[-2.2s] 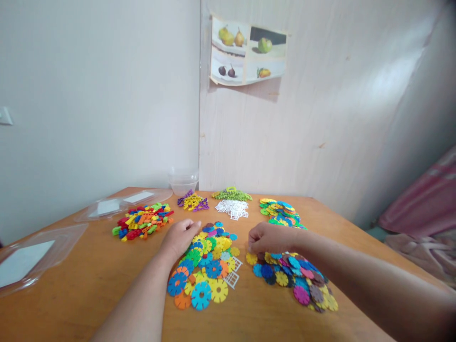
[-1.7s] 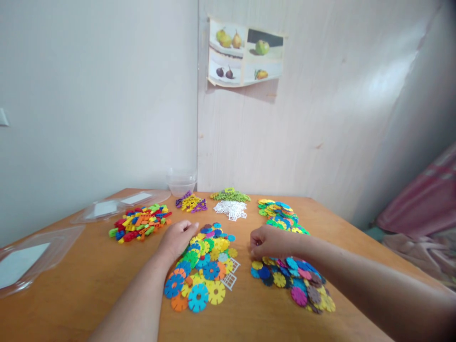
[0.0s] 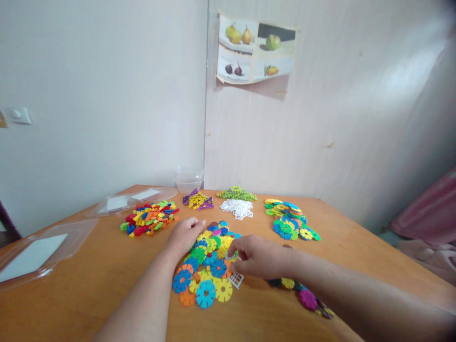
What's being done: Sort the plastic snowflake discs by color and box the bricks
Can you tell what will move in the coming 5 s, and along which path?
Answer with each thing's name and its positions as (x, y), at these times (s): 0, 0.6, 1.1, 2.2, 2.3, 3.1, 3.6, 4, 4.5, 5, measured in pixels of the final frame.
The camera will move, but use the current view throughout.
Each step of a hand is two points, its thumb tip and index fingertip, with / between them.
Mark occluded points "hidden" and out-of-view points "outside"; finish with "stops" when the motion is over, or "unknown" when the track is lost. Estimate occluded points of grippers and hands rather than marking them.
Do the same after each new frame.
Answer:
blue snowflake disc: (218, 268) (233, 245) (287, 218) hidden hidden hidden hidden hidden hidden hidden
orange snowflake disc: (227, 269) (227, 269) (227, 269) (232, 258) (243, 244) (272, 229) (288, 221) (288, 221) hidden hidden
large yellow snowflake disc: hidden hidden hidden hidden (233, 265) (233, 265) (233, 265) (230, 256) (255, 228) (288, 220)
right hand: (236, 269)/(230, 259) (237, 254)/(236, 239) (283, 221)/(285, 219) (234, 270)/(233, 251) (244, 254)/(243, 239) (271, 228)/(270, 223) (232, 274)/(240, 262) (233, 267)/(238, 263) (262, 225)/(266, 232) (294, 215)/(300, 222)

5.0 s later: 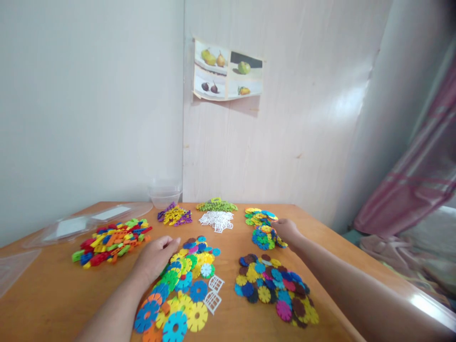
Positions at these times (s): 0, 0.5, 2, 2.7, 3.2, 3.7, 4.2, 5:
white window-frame piece: (212, 301) (212, 301) (215, 284) hidden hidden hidden hidden hidden
right hand: (272, 224)/(277, 231) (231, 272)/(233, 270) (217, 289)/(227, 279) (223, 221)/(230, 222) (255, 248)/(250, 249) (256, 287)/(239, 265) (251, 266)/(238, 256) (265, 253)/(274, 262)

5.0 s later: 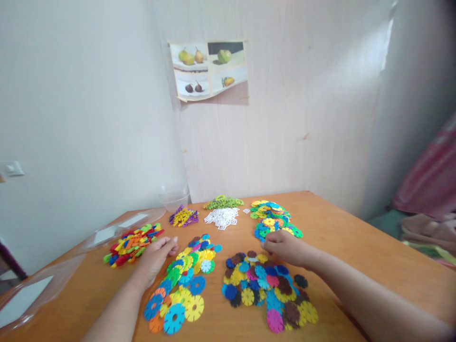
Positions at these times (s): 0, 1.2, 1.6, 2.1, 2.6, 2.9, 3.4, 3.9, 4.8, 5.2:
left hand: (178, 239)/(175, 249) (164, 240)/(162, 248) (155, 265)/(152, 270) (159, 275)/(157, 278) (163, 277)/(162, 275) (174, 282)/(179, 275) (179, 278)/(184, 276) (148, 261)/(147, 262) (123, 265)/(119, 263) (124, 264)/(121, 261)
right hand: (264, 247)/(273, 255) (281, 247)/(294, 259) (281, 245)/(294, 260) (280, 242)/(293, 260) (280, 241)/(291, 259) (280, 240)/(289, 256) (279, 240)/(288, 258) (278, 240)/(288, 258) (279, 242)/(285, 261) (278, 243)/(284, 260)

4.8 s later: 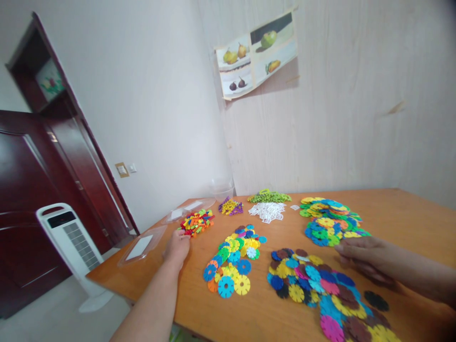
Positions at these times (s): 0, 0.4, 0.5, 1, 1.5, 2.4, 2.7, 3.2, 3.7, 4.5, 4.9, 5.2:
left hand: (189, 236)/(186, 234) (190, 235)/(187, 232) (192, 237)/(191, 234) (213, 269)/(216, 262) (219, 268)/(222, 267) (186, 240)/(183, 236) (187, 238)/(186, 236) (221, 250)/(221, 254) (226, 264)/(227, 267) unknown

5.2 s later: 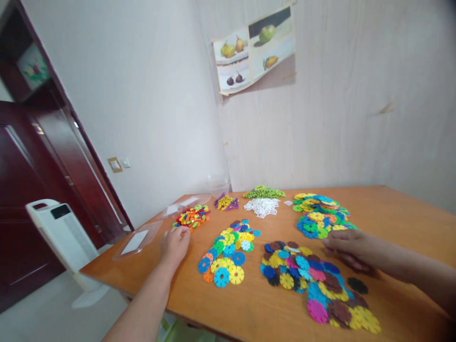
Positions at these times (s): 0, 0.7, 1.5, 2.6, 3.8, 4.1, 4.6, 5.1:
green snowflake disc: hidden (220, 245) (220, 245) (216, 248) (316, 213) (315, 213) (307, 220) hidden
left hand: (187, 232)/(189, 232) (201, 236)/(201, 239) (201, 235)/(202, 239) (202, 237)/(204, 240) stops
right hand: (324, 239)/(333, 257) (321, 242)/(331, 254) (296, 248)/(294, 250) (221, 255)/(214, 249) (318, 215)/(318, 211) (314, 213)/(312, 209) (241, 248)/(239, 243) (200, 278)/(205, 264)

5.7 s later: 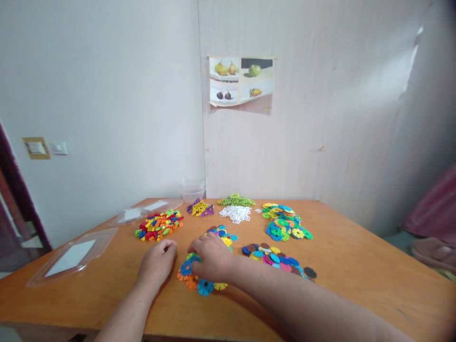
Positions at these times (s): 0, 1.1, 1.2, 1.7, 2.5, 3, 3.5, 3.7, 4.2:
blue snowflake disc: (187, 268) (229, 231) (242, 226) (283, 216) hidden hidden hidden hidden hidden
light blue snowflake disc: (205, 286) (205, 286) (205, 286) (205, 286) (205, 286) (208, 280) (278, 217) (283, 217) hidden
right hand: (195, 266)/(191, 254) (225, 241)/(227, 231) (242, 231)/(245, 224) (281, 221)/(284, 216) (205, 295)/(214, 275) (214, 277)/(216, 275) (280, 218)/(283, 222) (288, 221)/(289, 223) (264, 224)/(263, 226)

